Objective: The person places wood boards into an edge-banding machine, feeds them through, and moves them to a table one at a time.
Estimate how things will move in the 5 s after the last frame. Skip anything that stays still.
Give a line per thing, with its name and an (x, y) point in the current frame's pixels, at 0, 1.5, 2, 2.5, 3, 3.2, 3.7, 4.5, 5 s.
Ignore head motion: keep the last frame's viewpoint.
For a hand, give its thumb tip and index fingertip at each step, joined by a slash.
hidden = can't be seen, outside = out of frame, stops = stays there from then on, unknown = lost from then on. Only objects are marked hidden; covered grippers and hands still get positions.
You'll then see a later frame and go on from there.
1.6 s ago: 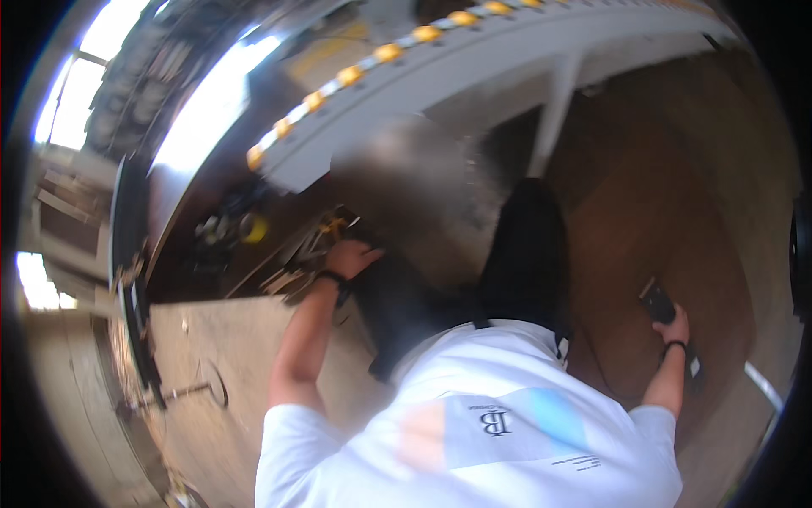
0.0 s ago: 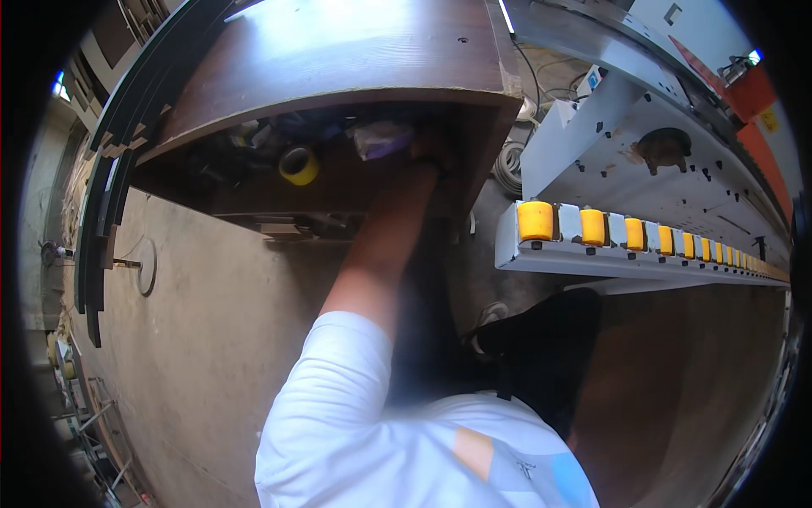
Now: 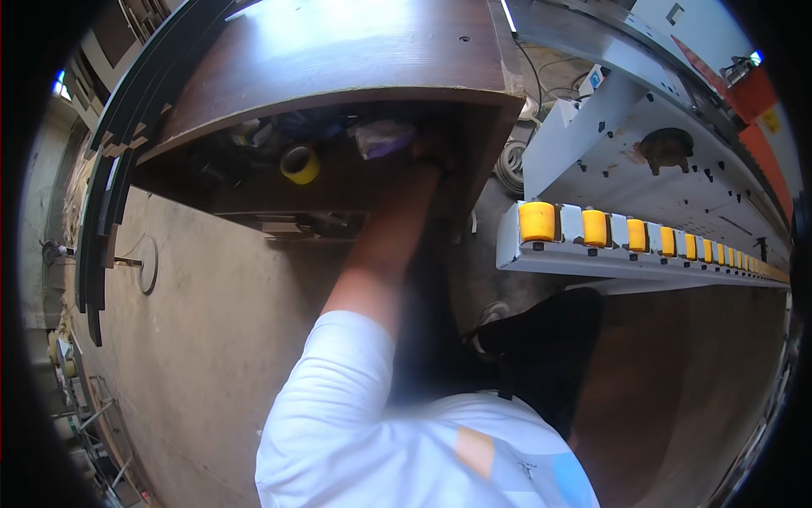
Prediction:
dark wood board with white label: hidden hidden (648, 404) (609, 329) (694, 260) (637, 102) (607, 45) (642, 58) (687, 86)
left hand: (454, 150)/(445, 138) (446, 178)/(435, 144) (442, 182)/(438, 149) (518, 409)/(535, 416) (475, 229)/(509, 160) (423, 107)/(442, 35) (477, 22)/(489, 7) (552, 29)/(544, 19) (626, 50)/(630, 35)

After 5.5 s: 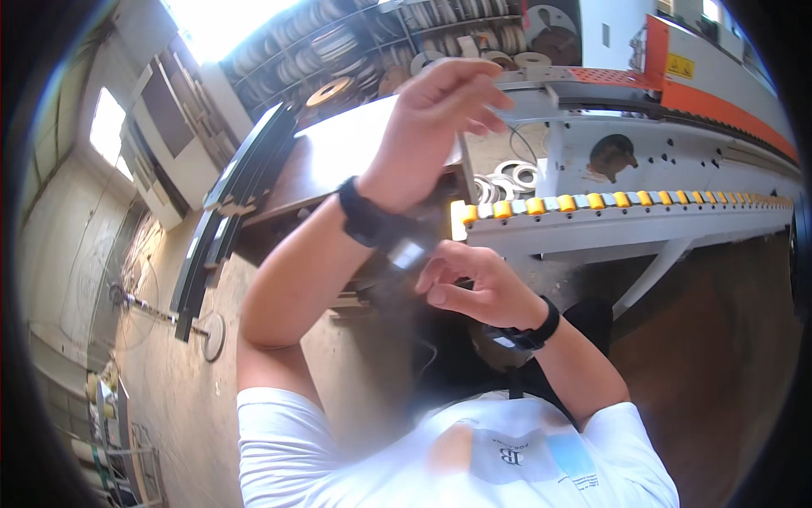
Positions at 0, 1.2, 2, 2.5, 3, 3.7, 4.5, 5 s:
dark wood board with white label: hidden hidden (246, 151) (246, 154) (247, 153) (420, 111) (588, 101) hidden
left hand: (478, 89)/(495, 73) (596, 319)/(592, 325) (270, 156)/(257, 141) (224, 166)/(215, 170) (232, 175)/(221, 181) (347, 166)/(345, 142) (551, 105)/(551, 92) (467, 133)/(469, 138)
right hand: (426, 286)/(416, 271) (576, 224)/(583, 223) (668, 156)/(669, 162) (663, 167)/(667, 177) (661, 166)/(666, 178) (649, 162)/(656, 172) (643, 167)/(651, 180) (658, 156)/(659, 158)

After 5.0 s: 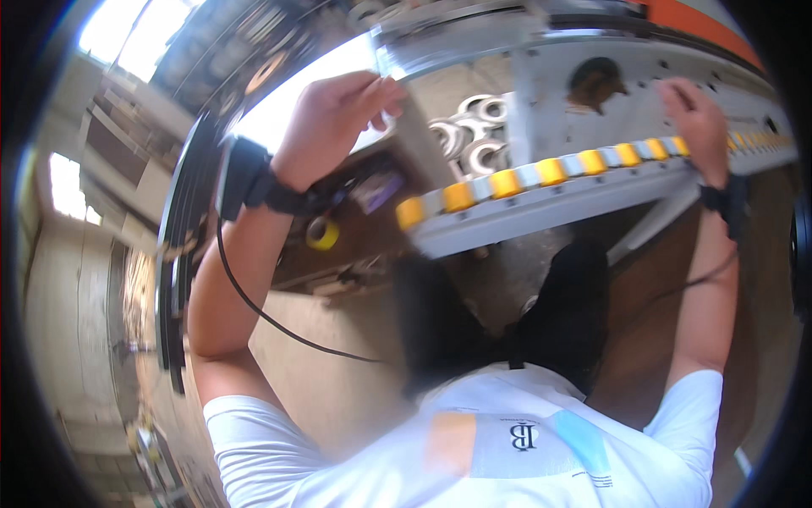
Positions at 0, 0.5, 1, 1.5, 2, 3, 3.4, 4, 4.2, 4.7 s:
dark wood board with white label: hidden hidden (179, 189) (179, 189) (179, 189) (183, 172) (191, 164) (453, 40) (486, 31) (553, 14)
left hand: (390, 93)/(397, 97) (313, 55)/(330, 76) (394, 368)/(402, 364) (396, 479)/(396, 484) (407, 350)/(410, 351) (182, 196)/(166, 201) (183, 194)/(169, 201) (375, 89)/(373, 66) (402, 67)/(407, 46) (501, 36)/(492, 28)
right hand: (661, 86)/(660, 87) (375, 408)/(360, 371) (388, 374)/(390, 378) (396, 383)/(388, 370) (477, 300)/(466, 277) (488, 348)/(483, 335) (666, 100)/(663, 88) (639, 101)/(646, 104) (637, 102)/(645, 108) (630, 105)/(643, 114)

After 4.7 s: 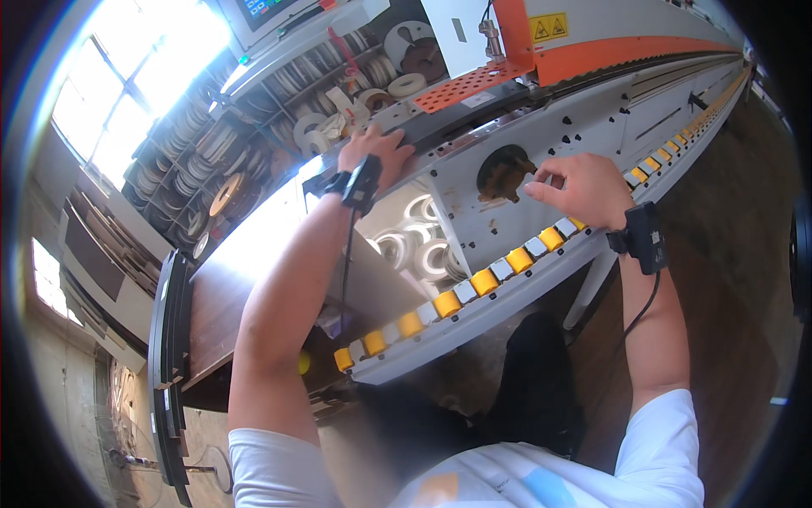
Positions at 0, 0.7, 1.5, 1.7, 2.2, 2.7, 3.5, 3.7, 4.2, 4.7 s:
dark wood board with white label: hidden (161, 328) (175, 284) (220, 237) (389, 168) (422, 134) (437, 127) (463, 118) hidden hidden
dark wood board with white label: hidden hidden hidden hidden hidden hidden hidden hidden (162, 330) (169, 311)
left hand: (409, 157)/(401, 149) (248, 221)/(247, 212) (180, 325)/(164, 318) (210, 301)/(197, 286) (322, 225)/(320, 204) (356, 184)/(351, 160) (394, 192)/(385, 165) (421, 176)/(412, 140) (220, 260)/(210, 248) (178, 338)/(165, 340)
right hand: (531, 190)/(549, 189) (532, 181)/(543, 180) (540, 176)/(551, 178) (538, 179)/(551, 178) (535, 184)/(551, 181) (531, 185)/(550, 187) (532, 185)/(552, 187) (533, 184)/(551, 185) (541, 175)/(551, 179) (542, 173)/(553, 177)

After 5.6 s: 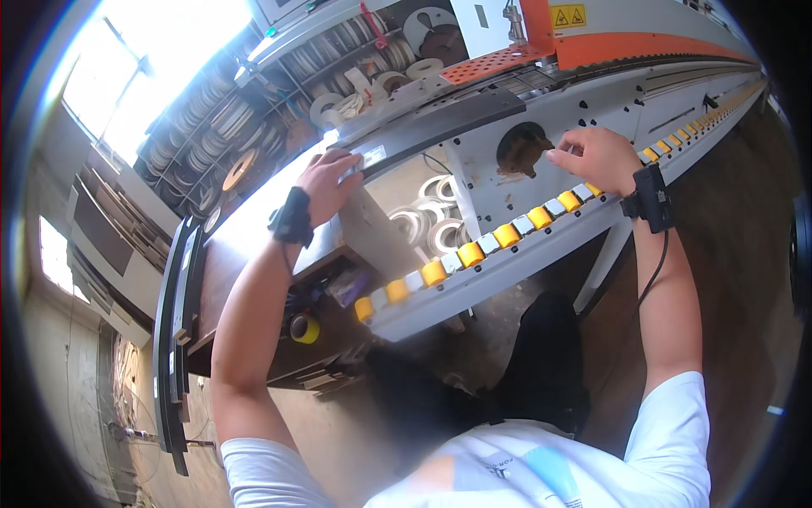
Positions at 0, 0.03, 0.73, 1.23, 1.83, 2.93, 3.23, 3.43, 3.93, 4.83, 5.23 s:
dark wood board with white label: (431, 130) (435, 127) (449, 110) (460, 101) hidden hidden hidden hidden hidden hidden hidden
dark wood board with white label: hidden hidden hidden hidden (184, 276) (269, 193) (394, 151) (431, 130) (452, 104) (500, 87) hidden
left hand: (356, 181)/(357, 159) (360, 173)/(362, 153) (366, 176)/(370, 150) (398, 167)/(393, 139) (357, 162)/(348, 140) (252, 251)/(238, 233) (339, 210)/(334, 188) (364, 173)/(363, 152) (384, 146)/(382, 125) (449, 149)/(438, 116) (414, 149)/(409, 120)

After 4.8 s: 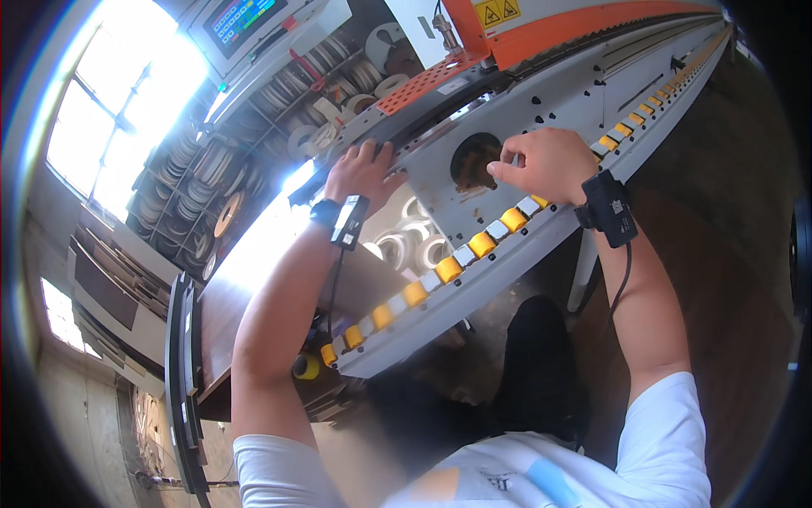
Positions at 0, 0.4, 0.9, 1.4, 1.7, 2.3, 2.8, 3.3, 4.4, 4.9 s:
dark wood board with white label: hidden hidden (189, 322) (194, 325) (206, 304) (253, 248) (369, 160) (370, 148) (436, 105) hidden
left hand: (402, 178)/(387, 145) (366, 185)/(358, 156) (206, 342)/(189, 337) (209, 347)/(190, 349) (217, 342)/(198, 331) (245, 309)/(229, 285) (321, 207)/(322, 191) (323, 218)/(320, 187) (408, 169)/(400, 133) (248, 269)/(234, 261)
right hand: (496, 168)/(517, 167) (502, 163)/(519, 162) (515, 150)/(528, 155) (515, 152)/(531, 156) (514, 155)/(531, 159) (504, 162)/(523, 161) stops

